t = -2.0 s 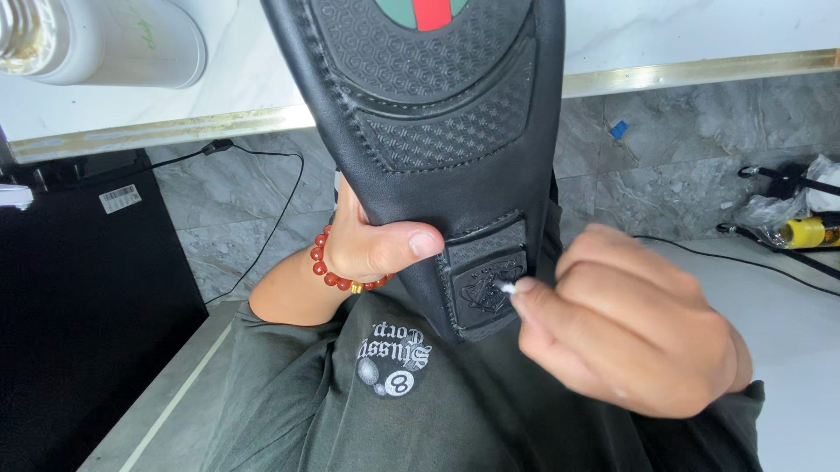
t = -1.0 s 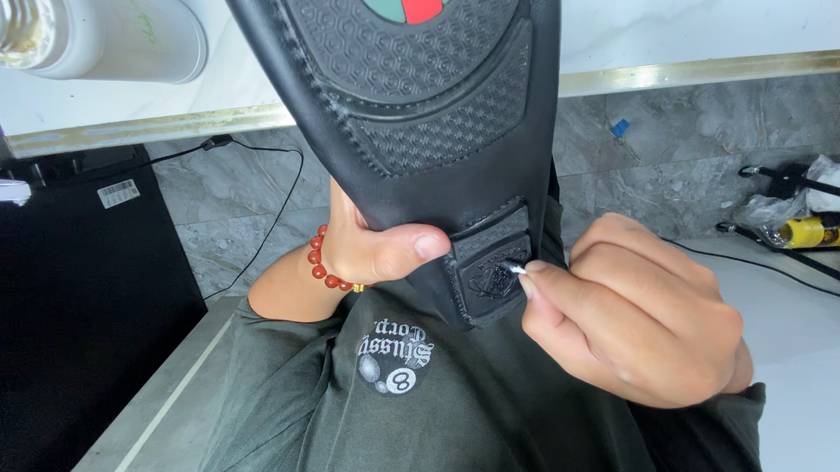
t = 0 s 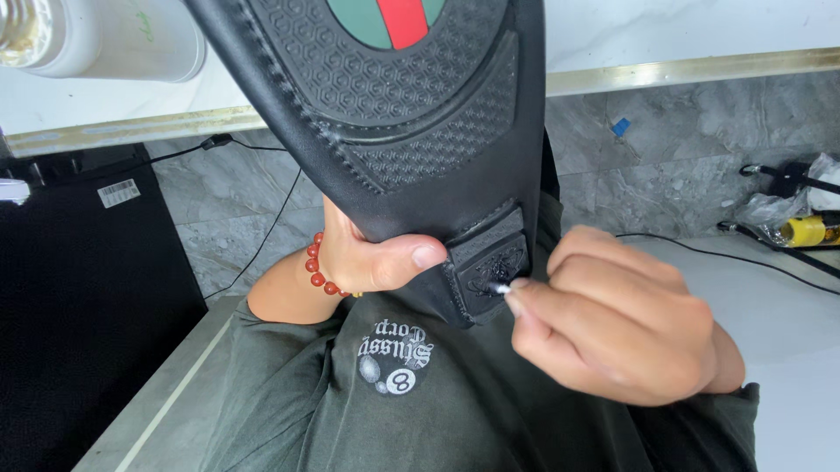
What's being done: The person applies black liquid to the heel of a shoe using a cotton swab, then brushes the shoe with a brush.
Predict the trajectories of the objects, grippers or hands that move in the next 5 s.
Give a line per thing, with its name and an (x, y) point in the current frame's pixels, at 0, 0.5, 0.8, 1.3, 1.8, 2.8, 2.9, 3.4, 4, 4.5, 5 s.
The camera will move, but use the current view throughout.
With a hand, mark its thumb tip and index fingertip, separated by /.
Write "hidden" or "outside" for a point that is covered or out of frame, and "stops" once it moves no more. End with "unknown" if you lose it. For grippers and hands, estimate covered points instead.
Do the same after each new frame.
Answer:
black leather loafer with green-red stripe: (413, 118) (412, 131) (418, 128) (417, 124) (422, 118) (441, 123) (445, 122) (436, 118) (428, 120) (436, 117) (442, 118)
cotton swab with black-stained tip: (509, 290) (519, 277) (500, 299) (496, 292) (494, 288) (483, 309) (493, 291) (512, 285) (502, 293) (507, 289) (501, 297)
left hand: (429, 254)/(420, 148) (441, 262)/(430, 161) (444, 258)/(429, 157) (444, 252)/(424, 139) (441, 243)/(419, 123) (437, 249)/(431, 122) (439, 251)/(427, 119) (431, 248)/(444, 132) (439, 249)/(419, 125) (438, 244)/(435, 116) (448, 242)/(436, 120)
right hand: (521, 282)/(528, 276) (523, 284)/(534, 275) (518, 286)/(526, 284) (515, 285)/(523, 279) (510, 286)/(520, 280) (492, 300)/(496, 291) (493, 293)/(502, 280) (509, 294)/(523, 282) (511, 290)/(516, 284) (513, 286)/(521, 280) (514, 295)/(521, 286)

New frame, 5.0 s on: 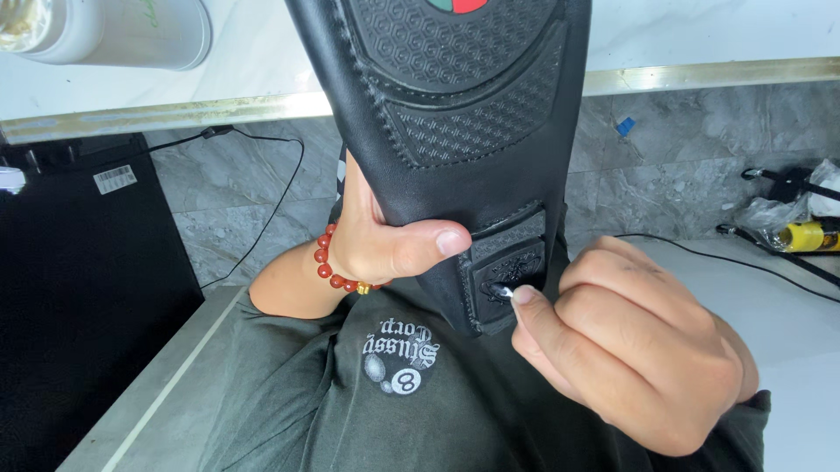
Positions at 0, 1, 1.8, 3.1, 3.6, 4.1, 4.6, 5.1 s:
black leather loafer with green-red stripe: (457, 111) (456, 109) (457, 109) (401, 132) (358, 141) (335, 141) (319, 147) (328, 122)
cotton swab with black-stained tip: (513, 295) (516, 302) (504, 294) (545, 284) (542, 270) (539, 266) (527, 273) (525, 287)
left hand: (459, 238)/(449, 113) (456, 238)/(443, 109) (458, 232)/(439, 102) (431, 275)/(453, 206) (433, 288)/(432, 277) (436, 290)/(427, 263) (438, 284)/(407, 253) (411, 270)/(417, 241)
right hand: (526, 293)/(535, 285) (528, 309)/(534, 288) (521, 290)/(526, 281) (548, 273)/(565, 264) (538, 252)/(558, 253) (549, 246)/(568, 245) (541, 250)/(559, 241) (545, 263)/(562, 264)

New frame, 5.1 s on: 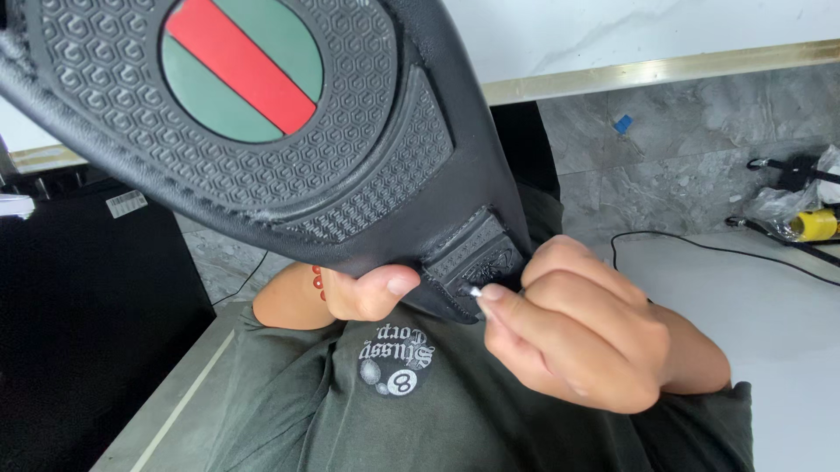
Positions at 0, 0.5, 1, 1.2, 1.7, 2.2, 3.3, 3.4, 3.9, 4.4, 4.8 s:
black leather loafer with green-red stripe: (308, 144) (388, 127) (398, 123) (402, 123) (402, 126) (395, 127) (413, 129) (418, 130) (423, 134) stops
cotton swab with black-stained tip: (482, 294) (527, 282) (503, 296) (508, 284) (501, 318) (515, 335) (495, 291) (459, 327) (453, 327) (452, 332) (470, 306)
left hand: (398, 279)/(400, 251) (381, 235)/(410, 135) (382, 231)/(416, 138) (385, 233)/(419, 139) (378, 232)/(424, 149) (365, 225)/(420, 156) (392, 241)/(418, 137) (393, 242)/(419, 136) (401, 252)/(415, 133) (397, 258)/(415, 139) (393, 263)/(412, 142)
right hand: (503, 269)/(512, 270) (520, 281)/(517, 269) (494, 300)/(508, 298) (496, 293)/(503, 286) (495, 319)/(508, 311) (504, 332)/(518, 319) (479, 297)/(483, 290) (467, 313)/(469, 306) (455, 325)/(455, 315) (455, 328)/(454, 317) (463, 313)/(469, 305)

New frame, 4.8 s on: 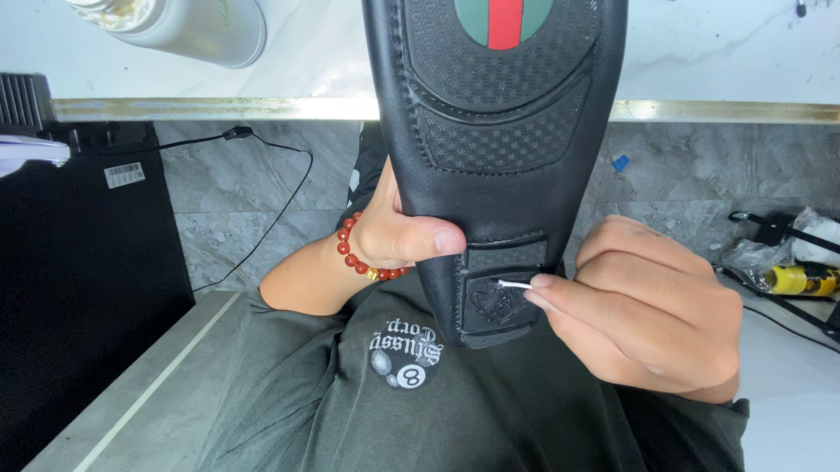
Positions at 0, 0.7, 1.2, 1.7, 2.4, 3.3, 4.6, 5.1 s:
black leather loafer with green-red stripe: (496, 125) (495, 122) (489, 117) (498, 120) (495, 115) (490, 124) (399, 112) (459, 107)
cotton swab with black-stained tip: (535, 287) (514, 319) (545, 283) (509, 327) (512, 301) (545, 279) (601, 286) (583, 286)
left hand: (451, 242)/(478, 129) (452, 232)/(485, 129) (443, 222)/(488, 136) (448, 224)/(487, 130) (451, 217)/(485, 124) (451, 242)/(481, 130) (435, 252)/(459, 180) (440, 224)/(471, 134)
right hand: (521, 295)/(542, 284) (518, 314)/(537, 302) (531, 290)/(551, 275) (507, 322)/(519, 316) (508, 312)/(519, 301) (536, 276)/(553, 264) (580, 263)/(611, 262) (570, 276)/(596, 266)

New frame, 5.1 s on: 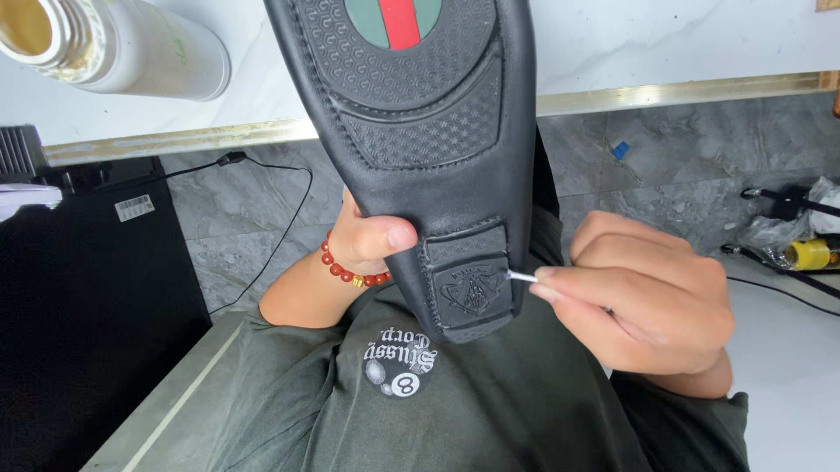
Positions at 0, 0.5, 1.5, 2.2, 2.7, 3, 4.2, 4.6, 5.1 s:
black leather loafer with green-red stripe: (417, 118) (425, 113) (412, 104) (398, 99) (414, 98) (421, 104) (426, 77) (413, 92) (408, 126)
cotton swab with black-stained tip: (549, 283) (550, 294) (562, 320) (557, 311) (541, 328) (609, 286) (504, 213) (512, 180) (665, 126)
left hand: (408, 232)/(437, 141) (405, 211)/(443, 137) (406, 199)/(424, 113) (418, 204)/(431, 122) (415, 199)/(432, 113) (407, 181)/(441, 91) (462, 201)/(396, 72) (424, 208)/(350, 107) (358, 136)/(366, 105)
right hand: (538, 274)/(558, 262) (531, 288)/(546, 278) (539, 301)/(554, 298) (529, 294)/(547, 293) (529, 299)/(544, 296) (598, 252)/(604, 253) (561, 180)/(542, 197) (519, 146)/(500, 169) (493, 147)/(482, 161)

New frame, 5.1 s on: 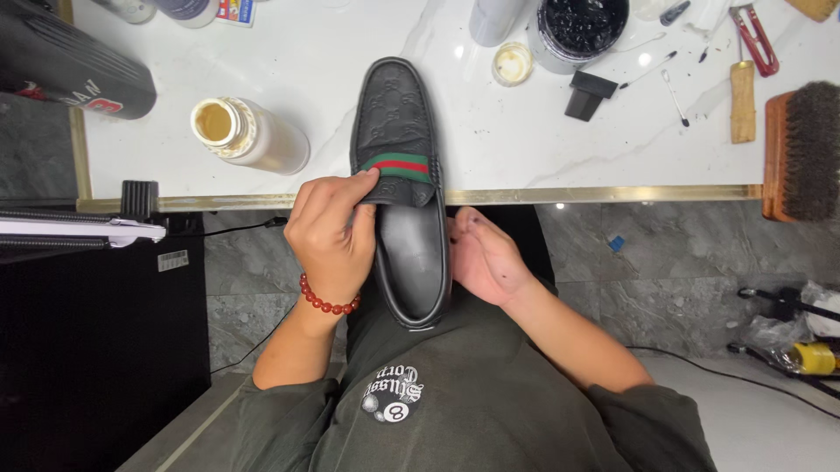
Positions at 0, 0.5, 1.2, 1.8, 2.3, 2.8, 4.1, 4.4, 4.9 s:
black leather loafer with green-red stripe: (400, 190) (401, 167) (389, 163) (402, 167) (440, 215) (388, 220) (394, 257) (398, 256) (403, 213)
cotton swab with black-stained tip: (570, 187) (678, 148) (668, 71) (657, 110) stops
wooden shoe brush with dark bristles: (802, 153) (802, 153) (802, 153) (790, 159) (686, 265) (493, 216) (599, 251) (530, 258) (523, 181)
left hand: (365, 197)/(372, 175) (359, 187)/(342, 195) (332, 165)/(381, 138) (331, 187)/(382, 142) (401, 198)/(446, 173) (402, 177)/(439, 193) (342, 254)/(404, 227) (426, 220)/(480, 234) (429, 152)/(475, 157)
right hand: (469, 214)/(460, 223) (664, 151)/(665, 149) (648, 80)/(655, 68) (747, 202)/(836, 179) (698, 285)/(750, 257) (483, 249)/(469, 242) (604, 278)/(613, 205) (532, 280)/(537, 239) (471, 269)/(489, 199)

